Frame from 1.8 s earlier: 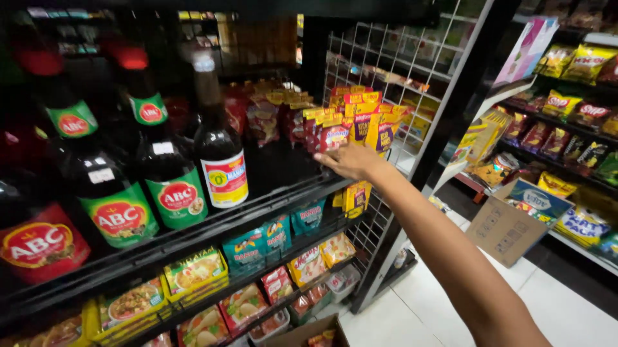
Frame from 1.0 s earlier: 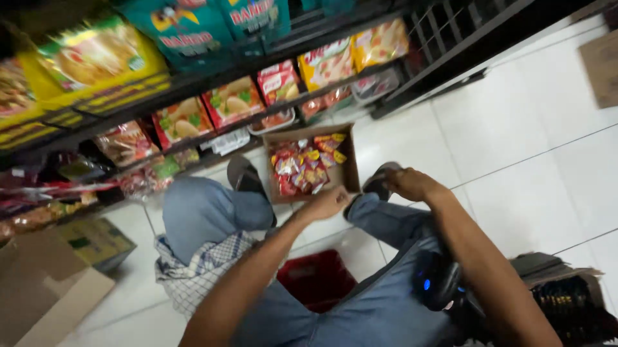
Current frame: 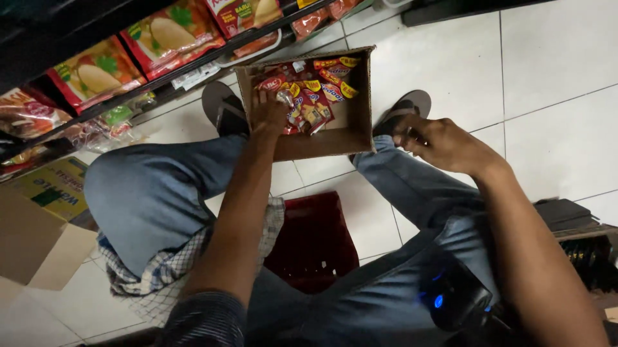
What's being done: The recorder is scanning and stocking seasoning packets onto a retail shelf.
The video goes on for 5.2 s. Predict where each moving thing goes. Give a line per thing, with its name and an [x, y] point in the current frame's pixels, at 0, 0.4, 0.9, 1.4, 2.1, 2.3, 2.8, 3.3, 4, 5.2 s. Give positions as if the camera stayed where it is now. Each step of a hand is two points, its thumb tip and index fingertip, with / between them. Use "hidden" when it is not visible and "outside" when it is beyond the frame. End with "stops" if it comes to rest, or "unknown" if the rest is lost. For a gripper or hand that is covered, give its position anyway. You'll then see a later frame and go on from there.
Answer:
red Sedaap seasoning pouch: hidden hidden [293, 151] [278, 240] [320, 215] [295, 199] [313, 181] [315, 182] [300, 191] [308, 226]
black handheld barcode scanner: [458, 297] [458, 297] [458, 297] [458, 297] [458, 297] [458, 297] [458, 297] [458, 297] [422, 302] [360, 291]
left hand: [280, 111]/[277, 108] [273, 109]/[273, 107] [293, 141]/[297, 139] [272, 228]/[286, 222] [297, 180]/[298, 154] [283, 174]/[309, 170] [291, 174]/[309, 165] [294, 170]/[316, 163] [296, 230]/[300, 175] [296, 266]/[310, 204]
right hand: [396, 141]/[400, 131] [401, 138]/[403, 127] [433, 200]/[435, 171] [298, 239]/[299, 210] [319, 221]/[333, 210] [284, 252]/[287, 236] [325, 210]/[323, 219] [344, 209]/[336, 217] [392, 337]/[426, 317] [371, 346]/[375, 326]

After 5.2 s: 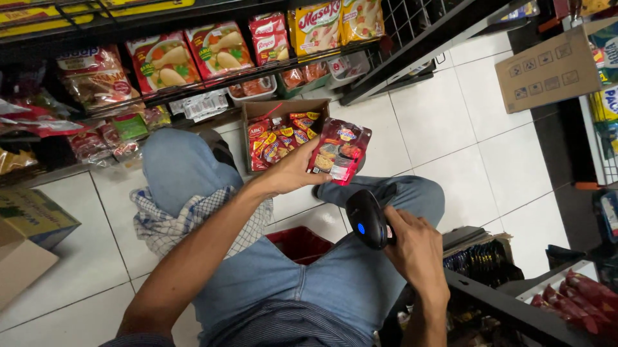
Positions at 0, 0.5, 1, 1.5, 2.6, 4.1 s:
red Sedaap seasoning pouch: [339, 151] [334, 148] [317, 164] [321, 187] outside hidden
black handheld barcode scanner: [369, 220] [403, 212] [414, 218] stops
left hand: [331, 181]/[338, 140] [330, 165]/[332, 138] [320, 145]/[329, 148] [329, 166]/[330, 187] [296, 108]/[305, 103] [278, 124]/[275, 115]
right hand: [386, 242]/[388, 215] [408, 243]/[417, 213] [426, 241]/[454, 204] [359, 186]/[351, 173] outside [311, 214]/[310, 200]

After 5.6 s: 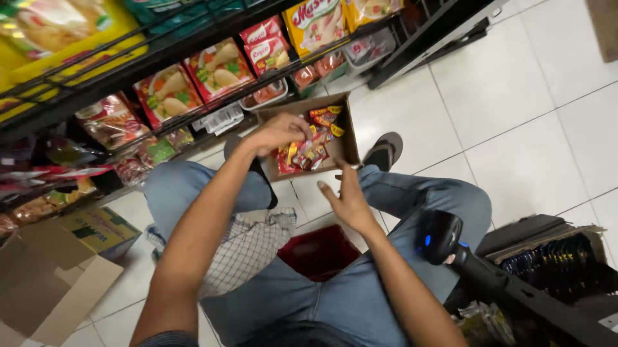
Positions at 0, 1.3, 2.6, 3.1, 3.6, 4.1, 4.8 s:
red Sedaap seasoning pouch: [311, 149] [319, 158] [305, 140] [293, 129] [280, 117] [291, 118] [294, 131]
left hand: [303, 138]/[307, 139] [310, 167]/[321, 156] [303, 162]/[304, 133] unknown
right hand: [321, 184]/[337, 159] [343, 178]/[339, 184] [327, 186]/[329, 181] unknown

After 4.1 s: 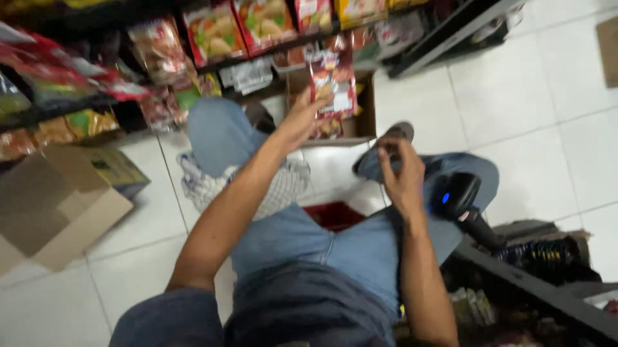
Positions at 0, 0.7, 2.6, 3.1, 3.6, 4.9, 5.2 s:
red Sedaap seasoning pouch: [333, 85] [337, 96] [40, 188] [73, 181] [181, 114] [383, 103] [423, 100]
black handheld barcode scanner: [460, 198] [460, 198] hidden hidden hidden [421, 182] [436, 182]
left hand: [330, 98]/[330, 85] [331, 97]/[333, 86] [61, 202]/[45, 179] [83, 198]/[69, 174] [177, 129]/[183, 105] [386, 129]/[385, 92] [421, 122]/[421, 95]

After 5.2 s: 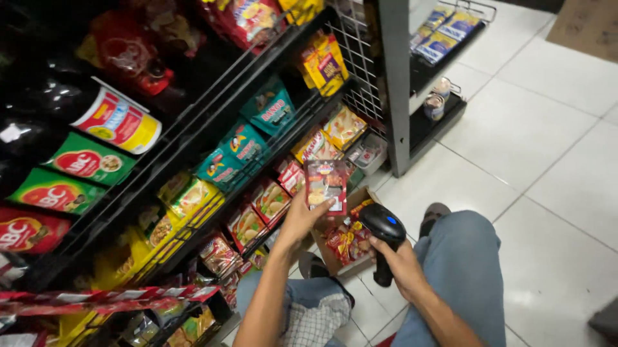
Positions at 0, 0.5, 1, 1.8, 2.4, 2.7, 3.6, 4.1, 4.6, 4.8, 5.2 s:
red Sedaap seasoning pouch: [326, 187] [361, 173] [371, 175] [378, 188] [379, 186] [376, 187] [318, 194] [288, 195] [290, 235] [267, 274] [231, 117]
black handheld barcode scanner: [383, 228] [392, 235] [396, 243] [394, 246] [390, 245] [388, 245] [434, 259] [455, 271] [435, 270] stops
left hand: [332, 200]/[327, 184] [361, 181]/[361, 175] [372, 186]/[370, 177] [376, 196]/[375, 188] [376, 196]/[375, 188] [373, 197]/[371, 190] [318, 207]/[316, 186] [278, 194]/[293, 200] [291, 228]/[300, 237] [291, 239]/[305, 255] [269, 238]/[287, 236]
right hand: [374, 239]/[372, 239] [382, 250]/[399, 223] [400, 260]/[412, 238] [402, 271]/[411, 240] [401, 268]/[408, 237] [398, 266]/[406, 244] [438, 285]/[443, 240] [470, 283]/[468, 248] [284, 273]/[263, 225] [243, 278]/[231, 259] [230, 97]/[226, 88]

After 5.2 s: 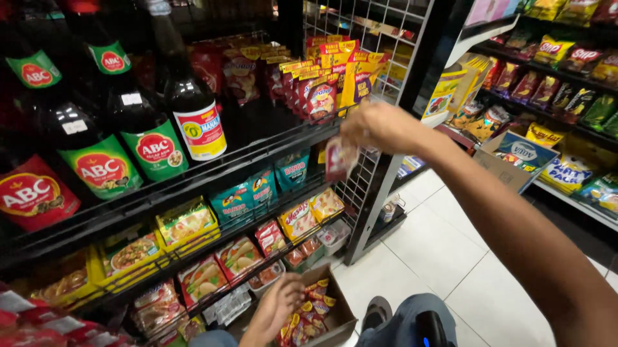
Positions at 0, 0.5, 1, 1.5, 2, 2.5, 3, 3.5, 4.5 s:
red Sedaap seasoning pouch: [340, 154] [331, 92] [332, 93] [332, 99] hidden hidden hidden hidden hidden
left hand: [286, 277]/[302, 279] [271, 282]/[282, 279] [275, 274]/[286, 274] [276, 277]/[285, 277] [286, 280]/[296, 280] [305, 276]/[309, 277] [319, 318]/[314, 319] [312, 310]/[297, 301] [320, 306]/[321, 302]
right hand: [351, 141]/[344, 135] [342, 75]/[334, 66] [341, 86]/[335, 78] [338, 96]/[337, 78] [324, 261]/[320, 251] outside/[333, 343] outside/[333, 344] outside/[330, 340] outside/[334, 340]

